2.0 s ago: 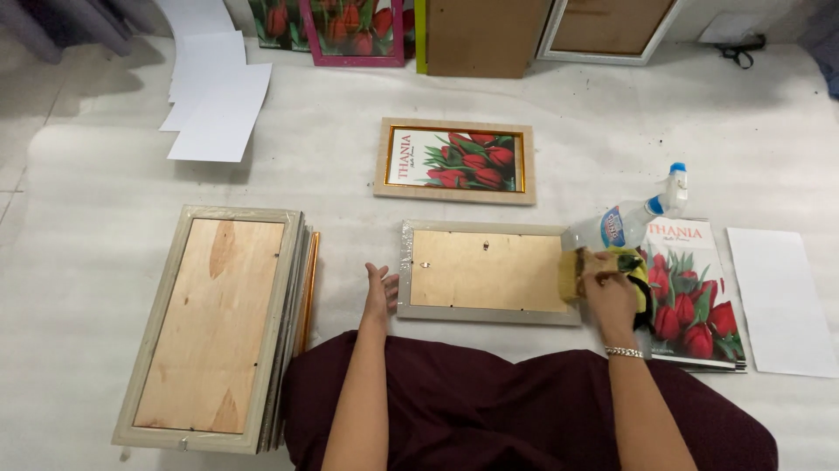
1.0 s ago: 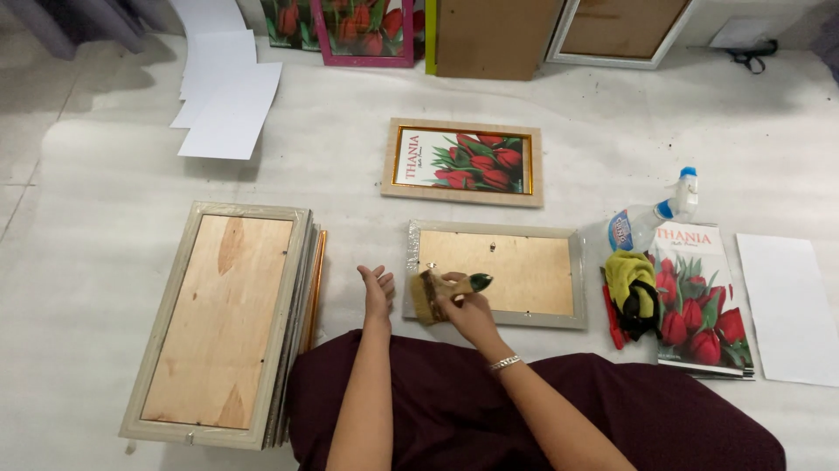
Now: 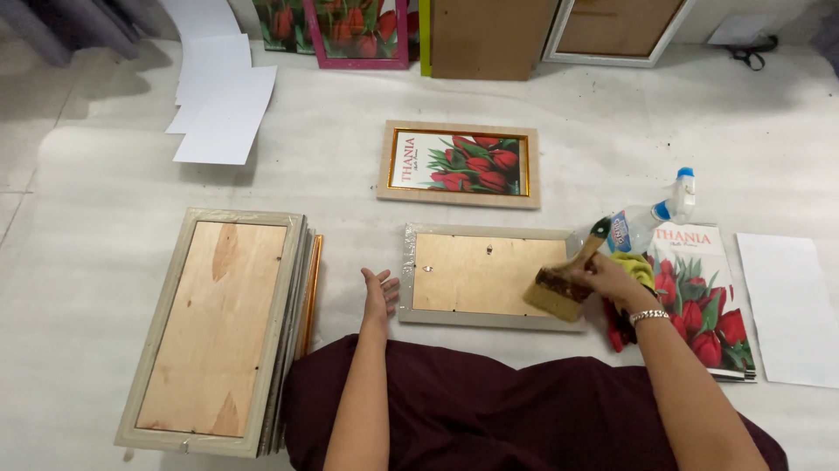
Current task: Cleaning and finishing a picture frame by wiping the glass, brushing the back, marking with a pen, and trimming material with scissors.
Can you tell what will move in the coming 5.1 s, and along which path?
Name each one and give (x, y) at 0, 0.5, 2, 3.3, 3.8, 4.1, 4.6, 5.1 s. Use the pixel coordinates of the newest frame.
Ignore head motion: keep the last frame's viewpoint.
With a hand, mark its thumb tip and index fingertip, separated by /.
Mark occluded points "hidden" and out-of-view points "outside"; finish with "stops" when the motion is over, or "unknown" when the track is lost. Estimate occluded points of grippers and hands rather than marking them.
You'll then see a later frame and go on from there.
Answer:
wide wooden paintbrush: (572, 272) (527, 283) (474, 289) (458, 218) (447, 229) (429, 265) (427, 237) (471, 223)
right hand: (571, 272)/(577, 270) (529, 287)/(525, 281) (475, 290)/(474, 288) (453, 223)/(466, 219) (442, 229)/(453, 220) (428, 266)/(433, 262) (425, 239)/(435, 224) (469, 220)/(484, 219)

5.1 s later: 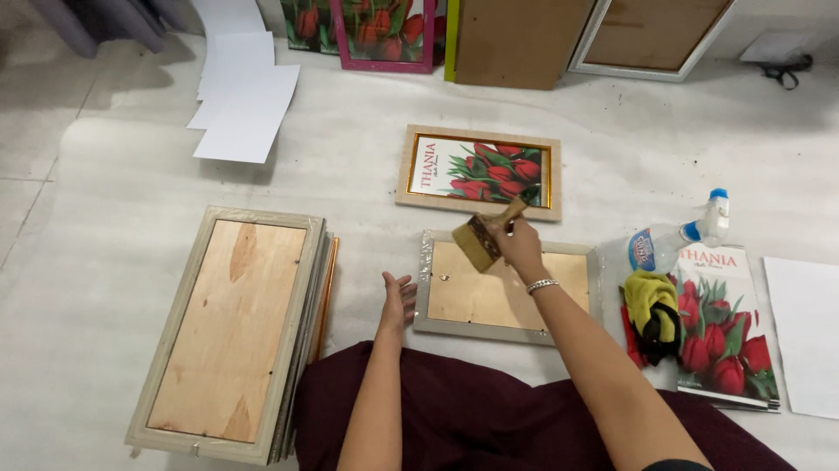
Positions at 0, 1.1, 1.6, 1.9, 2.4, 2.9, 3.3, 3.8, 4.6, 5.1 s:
wide wooden paintbrush: (492, 232) (535, 252) (436, 269) (491, 270) (630, 288) (513, 295) (437, 292) (554, 305) (479, 321) (462, 309)
right hand: (490, 229)/(505, 228) (538, 268)/(541, 248) (426, 277)/(432, 261) (480, 272)/(493, 265) (621, 290)/(626, 296) (510, 312)/(510, 289) (429, 299)/(437, 281) (544, 312)/(555, 296) (480, 337)/(479, 316) (456, 318)/(463, 299)

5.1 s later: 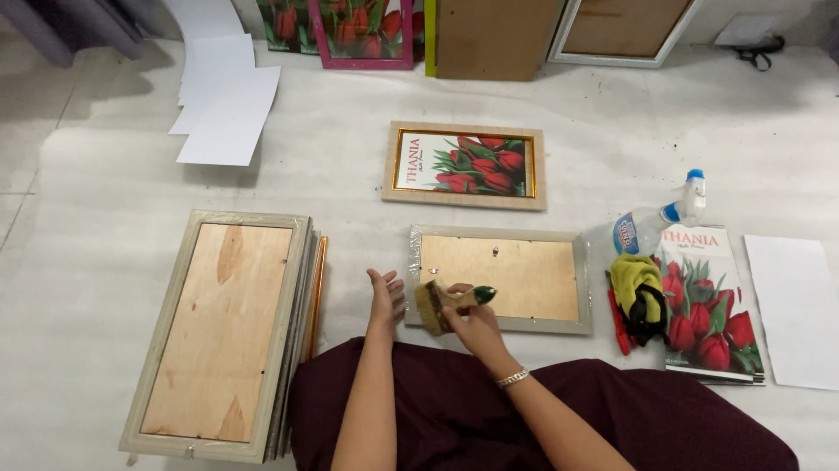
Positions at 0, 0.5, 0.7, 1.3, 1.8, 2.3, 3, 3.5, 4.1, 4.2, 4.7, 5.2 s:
wide wooden paintbrush: (450, 302) (604, 281) (581, 292) (550, 247) (562, 210) (505, 264) (481, 273) (461, 282) (449, 250) (439, 286) (456, 217) (439, 258)
right hand: (444, 311)/(450, 292) (589, 287)/(605, 284) (582, 304)/(583, 286) (551, 254)/(554, 244) (551, 215)/(567, 214) (507, 268)/(503, 254) (483, 272)/(484, 269) (463, 284)/(459, 275) (448, 255)/(454, 247) (441, 290)/(442, 285) (452, 225)/(465, 219) (435, 260)/(444, 252)

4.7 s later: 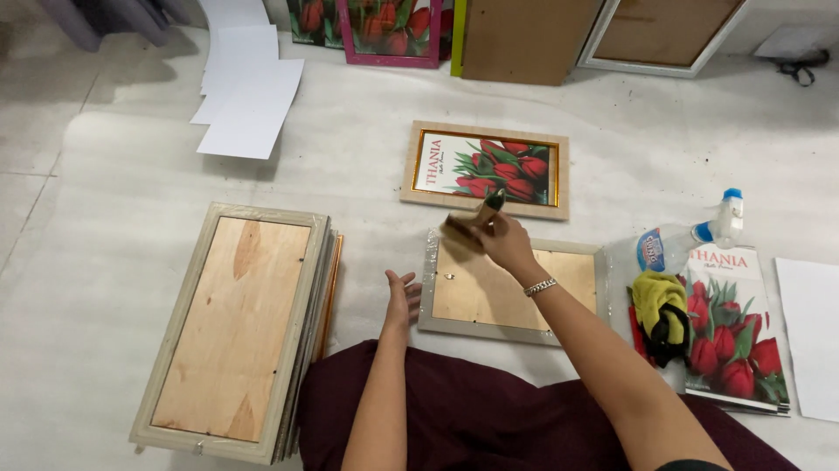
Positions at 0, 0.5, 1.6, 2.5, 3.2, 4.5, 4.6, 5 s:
wide wooden paintbrush: (473, 224) (453, 264) (454, 236) (550, 264) (487, 278) (450, 308) (466, 311) (599, 315)
right hand: (469, 232)/(482, 226) (450, 266)/(459, 258) (448, 238)/(458, 231) (553, 275)/(552, 261) (475, 279)/(485, 266) (442, 315)/(450, 298) (459, 317)/(466, 301) (592, 322)/(601, 304)

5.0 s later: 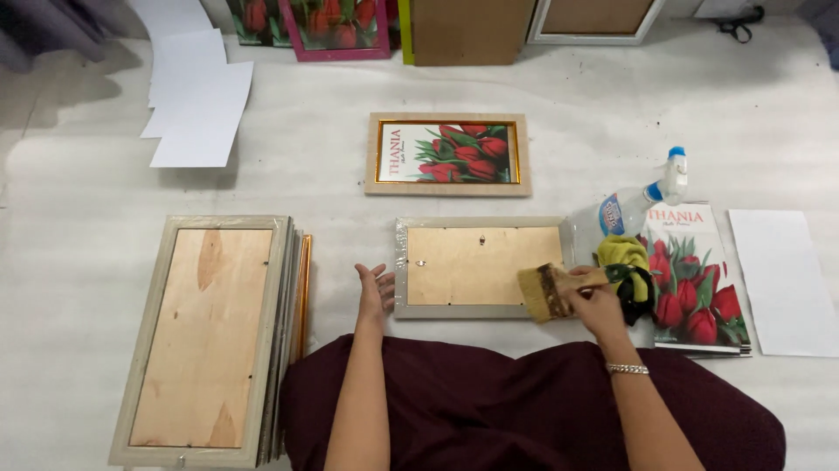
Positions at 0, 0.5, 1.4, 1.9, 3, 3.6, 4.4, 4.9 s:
wide wooden paintbrush: (568, 285) (574, 196) (576, 200) stops
left hand: (353, 263)/(384, 265) (351, 264)/(382, 267) (352, 262)/(381, 266) (360, 262)/(381, 270) (409, 303)/(390, 285) stops
right hand: (562, 293)/(570, 274) (587, 224)/(564, 202) (582, 224)/(574, 216) (640, 225)/(644, 222) (557, 306)/(573, 286) (556, 306)/(572, 284) (602, 294)/(603, 279) (593, 305)/(601, 300)

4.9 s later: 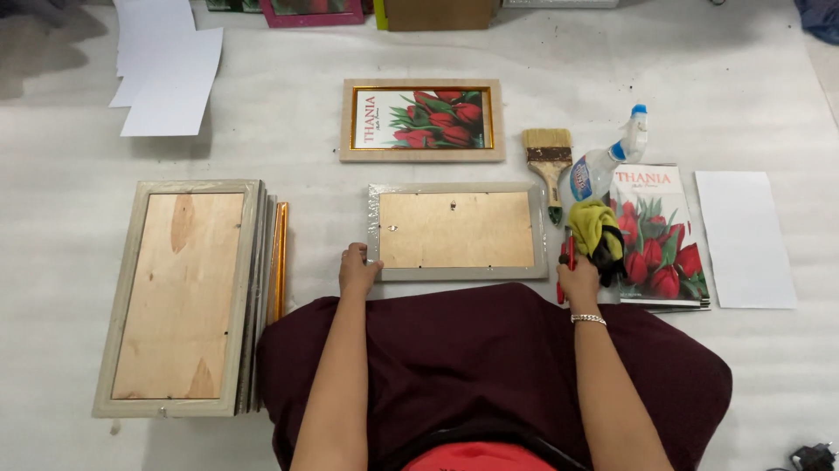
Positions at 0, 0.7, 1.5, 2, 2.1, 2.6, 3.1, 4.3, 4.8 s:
red utility knife: (565, 268) (527, 267) stops
right hand: (563, 266)/(572, 261) (526, 253)/(521, 258) stops

